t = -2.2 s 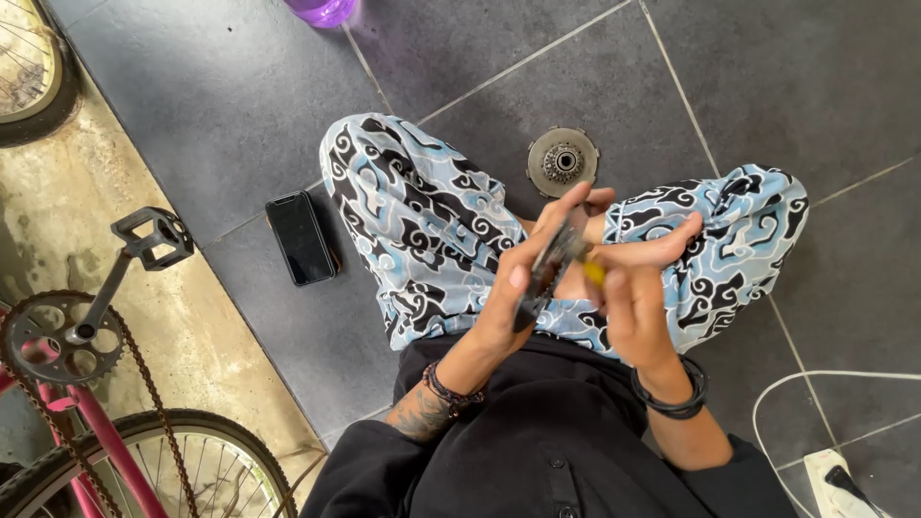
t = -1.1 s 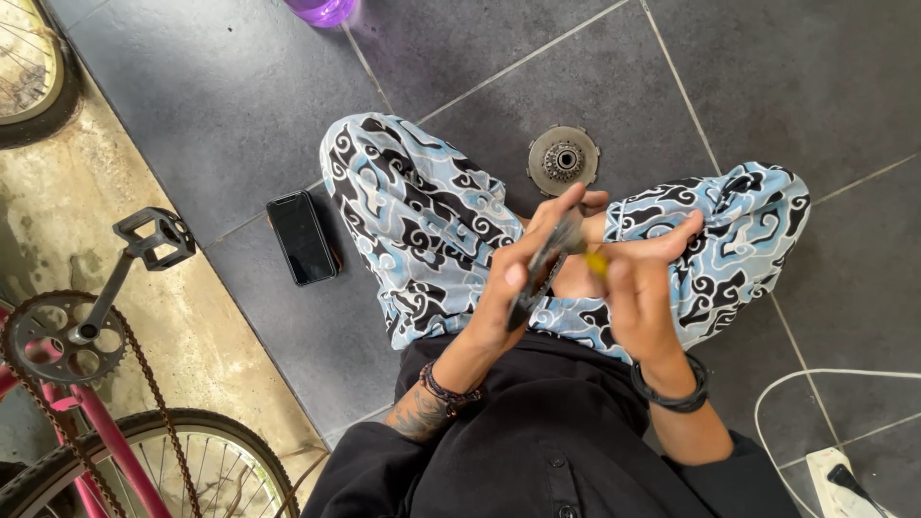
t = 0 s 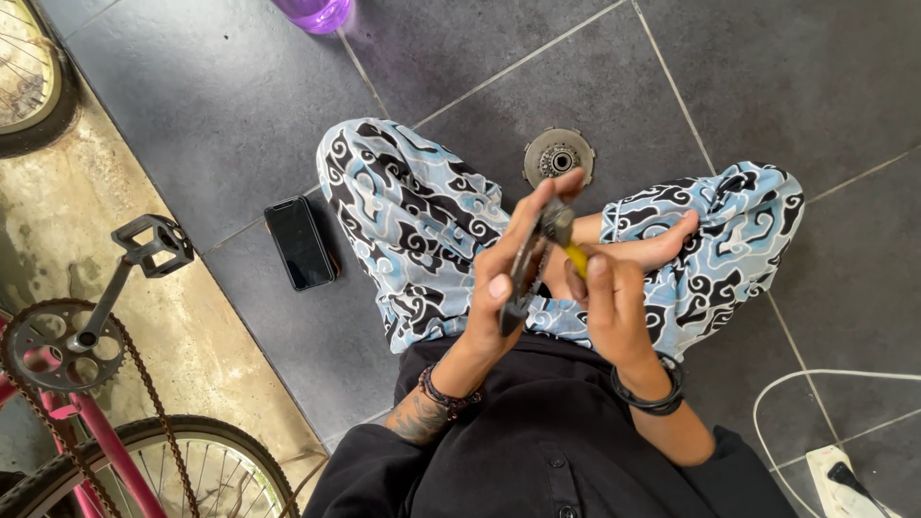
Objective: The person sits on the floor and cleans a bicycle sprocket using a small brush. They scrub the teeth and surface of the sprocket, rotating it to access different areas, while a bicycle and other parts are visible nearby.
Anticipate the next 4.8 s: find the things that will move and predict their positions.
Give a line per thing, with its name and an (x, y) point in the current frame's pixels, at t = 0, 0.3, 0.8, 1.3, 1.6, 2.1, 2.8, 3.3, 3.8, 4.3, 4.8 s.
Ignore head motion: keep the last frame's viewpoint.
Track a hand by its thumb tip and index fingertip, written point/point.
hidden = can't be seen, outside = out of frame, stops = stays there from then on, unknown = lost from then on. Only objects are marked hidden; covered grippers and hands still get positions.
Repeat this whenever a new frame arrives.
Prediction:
dark metal sprocket ring: (530, 268) (527, 272) (524, 272) (522, 269) (521, 265) (532, 267) (525, 251) (497, 240) (489, 241) stops
small yellow-handled brush: (577, 258) (581, 258) (579, 258) (565, 277) (559, 285) (579, 260) (540, 295) (529, 302) (534, 297) (533, 307) (545, 293)
left hand: (505, 283)/(552, 176) (511, 290)/(552, 177) (510, 294)/(556, 177) (495, 288)/(544, 175) (491, 282)/(545, 173) (512, 279)/(557, 171) (489, 241)/(547, 161) (458, 227)/(503, 144) (437, 239)/(502, 148) (425, 246)/(501, 144) (422, 253)/(498, 149)
right hand: (599, 251)/(576, 302) (602, 249)/(578, 303) (602, 250)/(578, 306) (581, 267)/(568, 319) (576, 272)/(567, 323) (603, 255)/(584, 307) (560, 279)/(559, 327) (545, 288)/(551, 331) (550, 289)/(563, 327) (551, 297)/(559, 338) (562, 290)/(573, 326)

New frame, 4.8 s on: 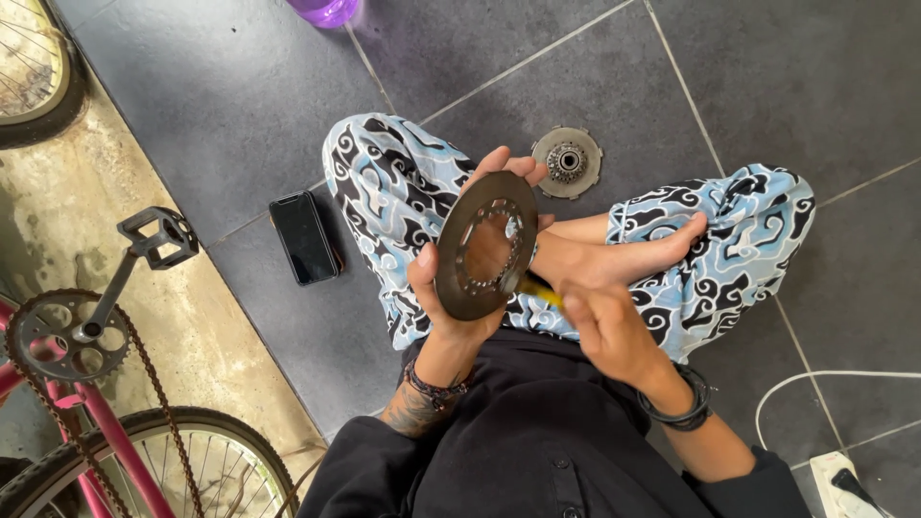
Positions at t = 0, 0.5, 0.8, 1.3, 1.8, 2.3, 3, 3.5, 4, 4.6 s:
dark metal sprocket ring: (486, 246) (491, 248) (491, 252) (487, 255) (496, 261) (509, 265) (519, 272) stops
small yellow-handled brush: (547, 295) (566, 266) (574, 255) (567, 261) (570, 252) (567, 253) (573, 258) (544, 290) (547, 286) (558, 277)
left hand: (424, 255)/(503, 150) (442, 256)/(507, 165) (442, 261)/(508, 172) (434, 272)/(503, 172) (447, 276)/(513, 179) (463, 281)/(524, 183) (482, 287)/(538, 194) (472, 281)/(529, 185) (473, 282)/(527, 187) (483, 298)/(531, 180)
right hand: (565, 293)/(575, 329) (589, 267)/(593, 302) (596, 256)/(591, 292) (590, 263)/(589, 297) (590, 248)/(588, 287) (588, 250)/(584, 288) (596, 258)/(590, 294) (565, 289)/(562, 316) (572, 285)/(567, 316) (577, 267)/(573, 314)

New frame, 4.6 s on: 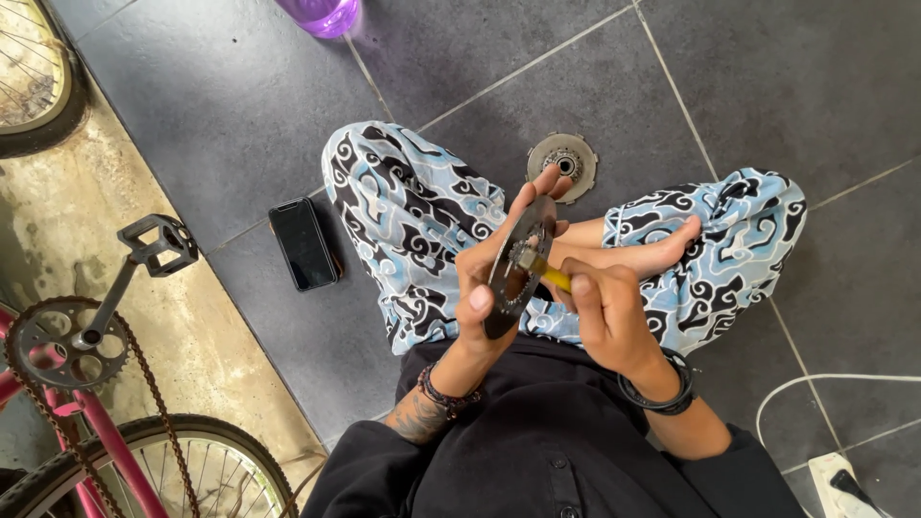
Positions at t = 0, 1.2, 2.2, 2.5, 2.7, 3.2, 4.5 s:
dark metal sprocket ring: (520, 268) (518, 270) (472, 243) (482, 249) (486, 244) (517, 254) (478, 246)
small yellow-handled brush: (557, 278) (576, 249) (531, 291) (530, 293) (528, 299) (538, 291) (559, 282)
left hand: (484, 297)/(530, 182) (480, 300)/(537, 199) (425, 246)/(467, 157) (443, 253)/(490, 155) (444, 243)/(493, 156) (467, 235)/(532, 169) (431, 263)/(487, 164)
right hand: (576, 268)/(572, 315) (597, 243)/(591, 290) (547, 278)/(558, 319) (547, 278)/(552, 326) (549, 283)/(559, 331) (556, 278)/(556, 324) (581, 281)/(588, 313)

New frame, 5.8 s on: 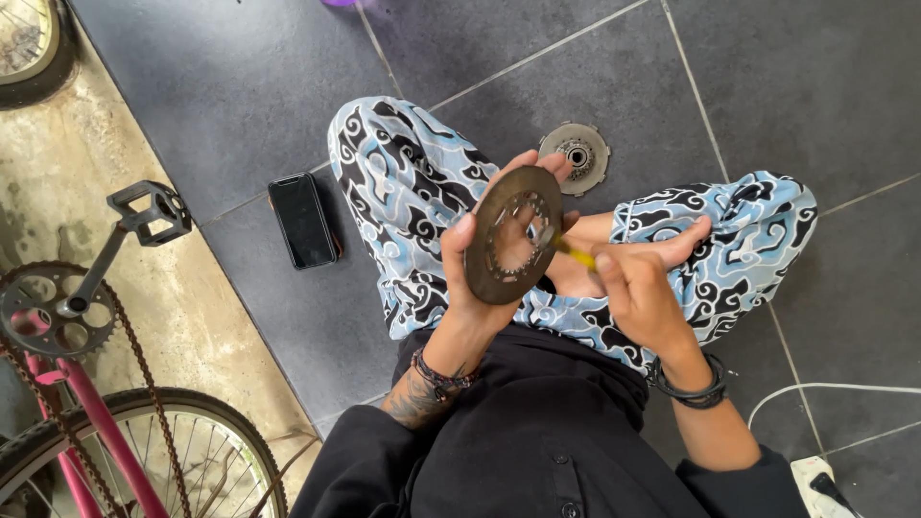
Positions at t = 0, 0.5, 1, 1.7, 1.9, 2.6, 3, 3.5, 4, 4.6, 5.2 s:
dark metal sprocket ring: (514, 235) (502, 237) (527, 251) (525, 247) (520, 242) (511, 244) (516, 244) (527, 255) (517, 246) (505, 237) (500, 237)
small yellow-handled brush: (580, 256) (588, 245) (580, 243) (561, 246) (533, 286) (522, 303) (526, 298) (568, 246) (539, 279) (532, 287) (532, 287)
left hand: (464, 220)/(532, 150) (452, 231)/(520, 149) (487, 249)/(554, 167) (488, 211)/(549, 157) (477, 208)/(546, 156) (468, 209)/(536, 157) (476, 216)/(542, 160) (483, 229)/(548, 164) (476, 219)/(536, 157) (462, 217)/(513, 145) (477, 239)/(499, 148)
right hand: (600, 252)/(609, 291) (609, 245)/(608, 283) (604, 231)/(592, 284) (584, 240)/(577, 283) (548, 274)/(564, 309) (541, 290)/(553, 321) (542, 289)/(557, 318) (589, 239)/(582, 282) (552, 271)/(562, 300) (550, 272)/(553, 314) (552, 279)/(547, 333)

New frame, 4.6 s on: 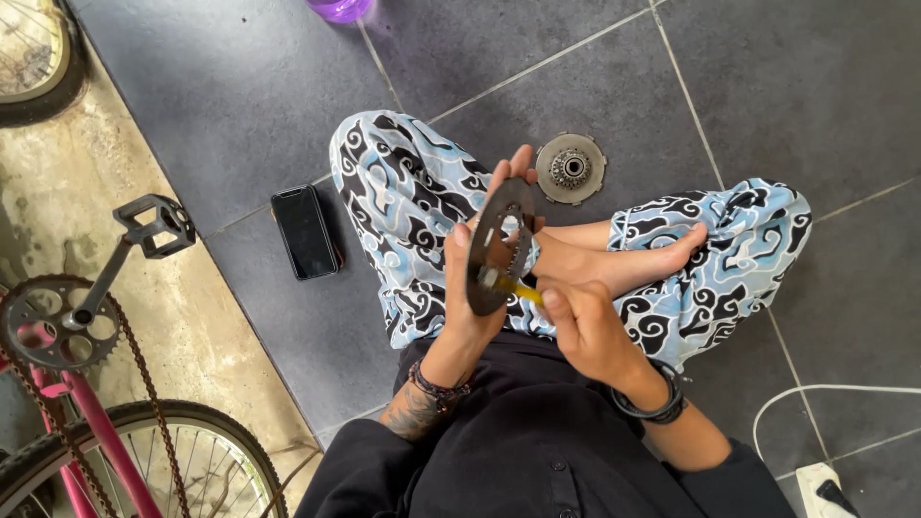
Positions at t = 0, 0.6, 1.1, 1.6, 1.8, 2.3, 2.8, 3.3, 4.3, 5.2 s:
dark metal sprocket ring: (501, 246) (495, 246) (497, 247) (508, 257) (459, 236) (503, 251) (508, 270) (540, 274) (445, 314) (547, 257)
small yellow-handled brush: (530, 295) (530, 295) (527, 309) (574, 235) (536, 272) (574, 197) (558, 223) (596, 229) (538, 300) (582, 262)
left hand: (458, 227)/(507, 157) (472, 249)/(493, 160) (469, 241)/(494, 154) (484, 310)/(516, 173) (416, 268)/(447, 144) (432, 241)/(490, 174) (330, 248)/(285, 229) (316, 295)/(287, 269) (447, 396)/(464, 253) (526, 295)/(584, 189)
right hand: (547, 279)/(551, 321) (549, 286)/(546, 340) (543, 297)/(545, 349) (598, 231)/(587, 280) (558, 274)/(564, 311) (595, 198)/(570, 228) (528, 241)/(529, 249) (577, 244)/(573, 245) (545, 301)/(538, 332) (601, 266)/(576, 305)

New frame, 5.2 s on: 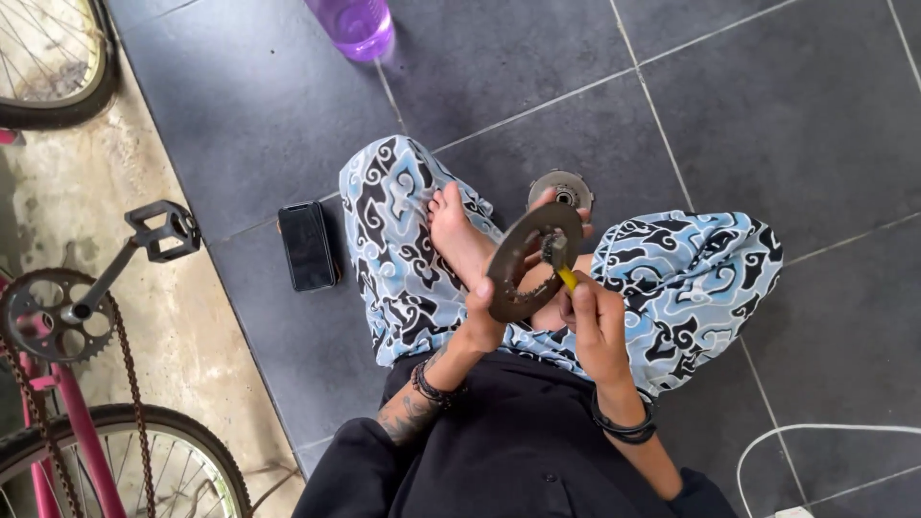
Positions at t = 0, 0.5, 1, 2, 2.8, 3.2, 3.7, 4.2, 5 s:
dark metal sprocket ring: (534, 262) (547, 266) (560, 271) (535, 262) (551, 271) (540, 265) stops
small yellow-handled brush: (567, 278) (589, 293) (593, 313) (586, 291) (585, 291) (554, 298) (561, 298) (556, 295) (574, 286)
left hand: (514, 292)/(570, 205) (506, 286)/(550, 229) (501, 303)/(562, 199) (508, 321)/(556, 198) (523, 317)/(571, 205) (516, 303)/(559, 197) (512, 292)/(565, 205) (509, 275)/(568, 203) (519, 283)/(560, 200)
right hand: (584, 281)/(560, 319) (609, 309)/(600, 285) (605, 326)/(589, 300) (602, 308)/(588, 283) (605, 305)/(586, 276) (569, 326)/(562, 309) (577, 322)/(560, 301) (567, 317)/(551, 301) (592, 304)/(575, 284)

